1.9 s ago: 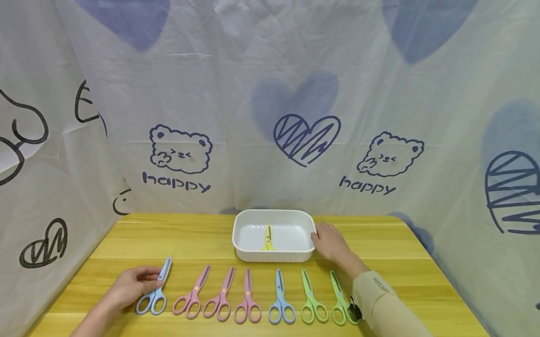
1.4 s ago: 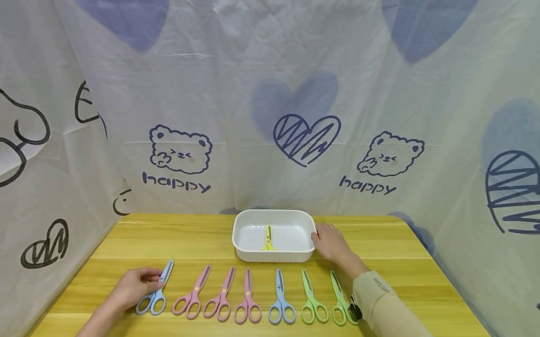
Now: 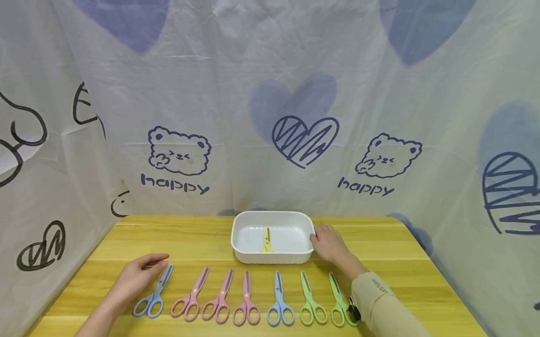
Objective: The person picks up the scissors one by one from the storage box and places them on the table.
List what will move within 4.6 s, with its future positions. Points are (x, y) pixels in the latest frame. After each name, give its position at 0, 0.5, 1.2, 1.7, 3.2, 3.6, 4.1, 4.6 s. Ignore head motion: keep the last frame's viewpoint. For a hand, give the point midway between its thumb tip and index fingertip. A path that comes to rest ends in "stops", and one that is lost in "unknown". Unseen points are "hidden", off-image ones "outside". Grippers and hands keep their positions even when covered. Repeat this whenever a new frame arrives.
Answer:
left hand: (172, 253) (194, 235) (227, 220) (248, 217) (267, 236) (267, 240) stops

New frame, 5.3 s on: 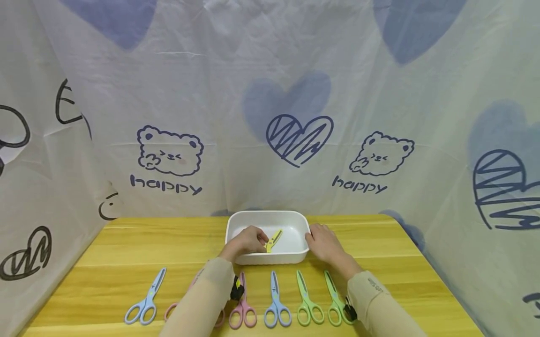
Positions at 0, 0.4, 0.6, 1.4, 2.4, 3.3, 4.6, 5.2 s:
yellow scissors: (271, 243) (271, 243) (271, 243) (271, 243) (269, 234) (264, 220) (231, 215) (208, 225)
left hand: (265, 244) (265, 244) (265, 244) (267, 242) (265, 232) (262, 219) (228, 215) (207, 225)

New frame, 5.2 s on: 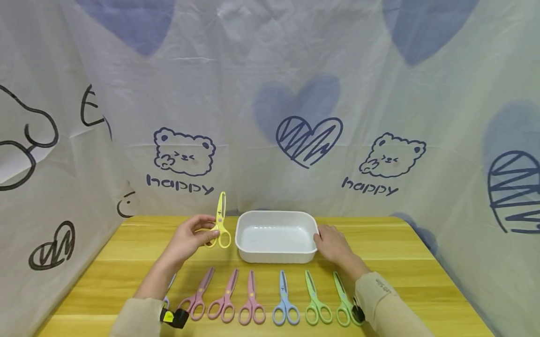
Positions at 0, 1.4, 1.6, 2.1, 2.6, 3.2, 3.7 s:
yellow scissors: (219, 223) (169, 252) (160, 259) (140, 275) (133, 286) (136, 288) hidden
left hand: (218, 223) (171, 249) (162, 255) (143, 268) (138, 276) (139, 280) unknown

